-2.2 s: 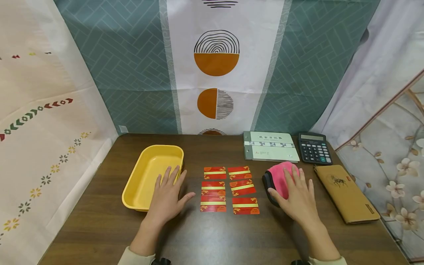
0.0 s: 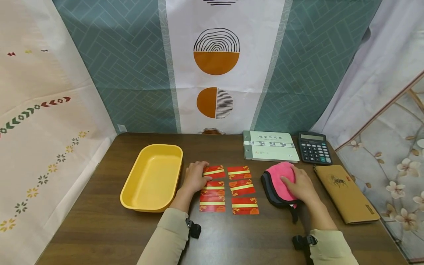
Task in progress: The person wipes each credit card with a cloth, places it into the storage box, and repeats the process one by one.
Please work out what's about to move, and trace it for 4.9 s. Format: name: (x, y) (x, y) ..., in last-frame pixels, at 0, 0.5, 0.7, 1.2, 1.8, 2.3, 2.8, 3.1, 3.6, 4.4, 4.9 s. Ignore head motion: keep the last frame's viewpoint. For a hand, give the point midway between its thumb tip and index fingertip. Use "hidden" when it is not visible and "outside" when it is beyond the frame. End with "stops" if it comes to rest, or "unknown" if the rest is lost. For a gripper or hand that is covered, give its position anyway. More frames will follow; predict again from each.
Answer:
pink cleaning cloth: (280, 183) (280, 183) (280, 183) (280, 184) (280, 184) (281, 182) (256, 186) (254, 186) (244, 187) (244, 184) (247, 180)
red credit card: (214, 172) (213, 172) (213, 171) (212, 170) (214, 169) (219, 164) (232, 165) (234, 169) (232, 167) stops
left hand: (209, 171) (210, 169) (210, 169) (211, 170) (212, 166) (213, 160) (224, 162) (228, 167) (232, 169) (231, 167) (231, 164)
right hand: (285, 172) (284, 171) (284, 171) (283, 170) (284, 171) (282, 162) (253, 165) (250, 166) (234, 170) (233, 167) (237, 161)

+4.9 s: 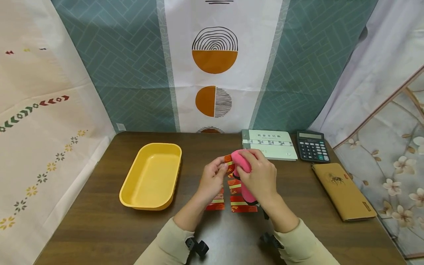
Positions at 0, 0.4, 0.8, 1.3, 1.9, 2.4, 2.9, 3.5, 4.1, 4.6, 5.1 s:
pink cleaning cloth: (245, 178) (243, 176) (242, 176) (242, 176) (236, 180) (255, 175) (260, 174) (249, 175) (244, 176) stops
red credit card: (230, 163) (226, 161) (225, 160) (225, 160) (225, 161) (225, 162) (223, 155) (229, 159) stops
left hand: (229, 162) (223, 159) (224, 158) (220, 159) (224, 160) (215, 156) (210, 156) (222, 159) (226, 161) (224, 161) (221, 162)
right hand: (236, 159) (233, 157) (232, 157) (234, 157) (226, 162) (248, 156) (254, 153) (239, 155) (234, 157) stops

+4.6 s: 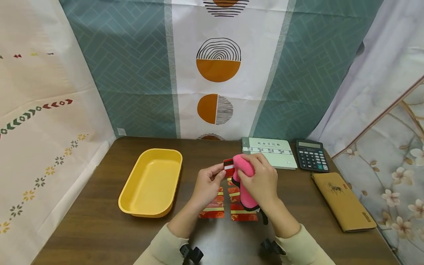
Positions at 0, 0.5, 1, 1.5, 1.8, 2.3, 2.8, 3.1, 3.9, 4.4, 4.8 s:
pink cleaning cloth: (246, 182) (246, 183) (262, 182) (274, 182) (274, 182) (274, 184) (272, 185) (272, 185) (278, 186) stops
red credit card: (230, 166) (229, 167) (214, 157) (179, 145) (168, 147) (167, 155) (168, 167) (167, 170) stops
left hand: (227, 168) (224, 169) (202, 157) (164, 144) (154, 147) (153, 155) (156, 165) (156, 165) (196, 158) (231, 174) (231, 176)
right hand: (237, 163) (238, 163) (256, 160) (269, 161) (270, 161) (271, 163) (268, 165) (268, 165) (276, 165) stops

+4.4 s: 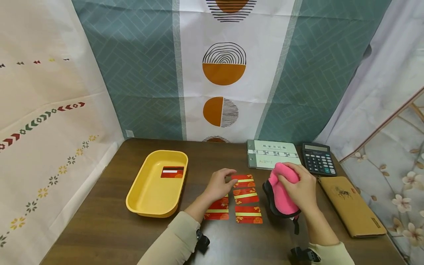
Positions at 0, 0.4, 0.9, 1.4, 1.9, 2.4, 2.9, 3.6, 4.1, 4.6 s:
pink cleaning cloth: (282, 190) (283, 190) (286, 191) (286, 192) (286, 192) (269, 187) (255, 185) (249, 185) (255, 183) (254, 182)
red credit card: (243, 181) (243, 181) (241, 179) (237, 179) (237, 179) (245, 167) (248, 164) (252, 158) (240, 167) (239, 167)
left hand: (235, 176) (236, 178) (234, 179) (231, 177) (234, 177) (237, 165) (244, 162) (240, 163) (236, 164) (232, 164)
right hand: (281, 169) (282, 169) (284, 170) (284, 171) (284, 171) (265, 168) (248, 164) (242, 165) (247, 163) (249, 162)

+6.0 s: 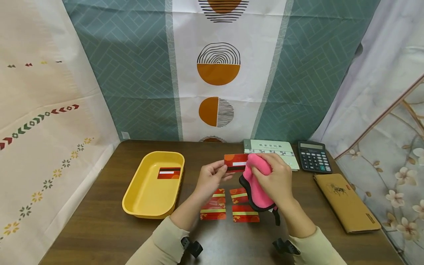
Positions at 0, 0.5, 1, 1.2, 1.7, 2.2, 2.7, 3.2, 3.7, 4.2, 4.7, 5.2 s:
pink cleaning cloth: (258, 182) (245, 185) (248, 184) (245, 187) (267, 182) (273, 184) (276, 184) (276, 185) (277, 185) (279, 187) stops
red credit card: (237, 163) (237, 164) (237, 164) (248, 160) (207, 155) (178, 153) (166, 160) (168, 171) stops
left hand: (226, 163) (235, 165) (235, 167) (234, 168) (196, 155) (165, 154) (153, 161) (156, 169) (155, 165) (183, 162) (212, 178) (215, 186)
right hand: (253, 160) (235, 164) (241, 163) (238, 166) (265, 159) (272, 161) (275, 162) (275, 163) (276, 163) (278, 165) (278, 166) (275, 167)

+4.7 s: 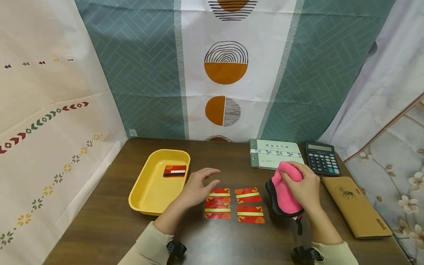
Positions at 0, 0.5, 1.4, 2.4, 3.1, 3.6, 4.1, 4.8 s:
pink cleaning cloth: (285, 189) (283, 190) (283, 191) (275, 192) (253, 187) (241, 190) (251, 186) (254, 183)
red credit card: (219, 194) (219, 194) (218, 192) (219, 183) (230, 172) (233, 172) (237, 172) (233, 168)
left hand: (218, 178) (221, 185) (214, 191) (213, 176) (225, 166) (232, 169) (230, 166) (224, 163)
right hand: (285, 167) (282, 168) (280, 170) (270, 169) (246, 166) (234, 170) (245, 165) (248, 162)

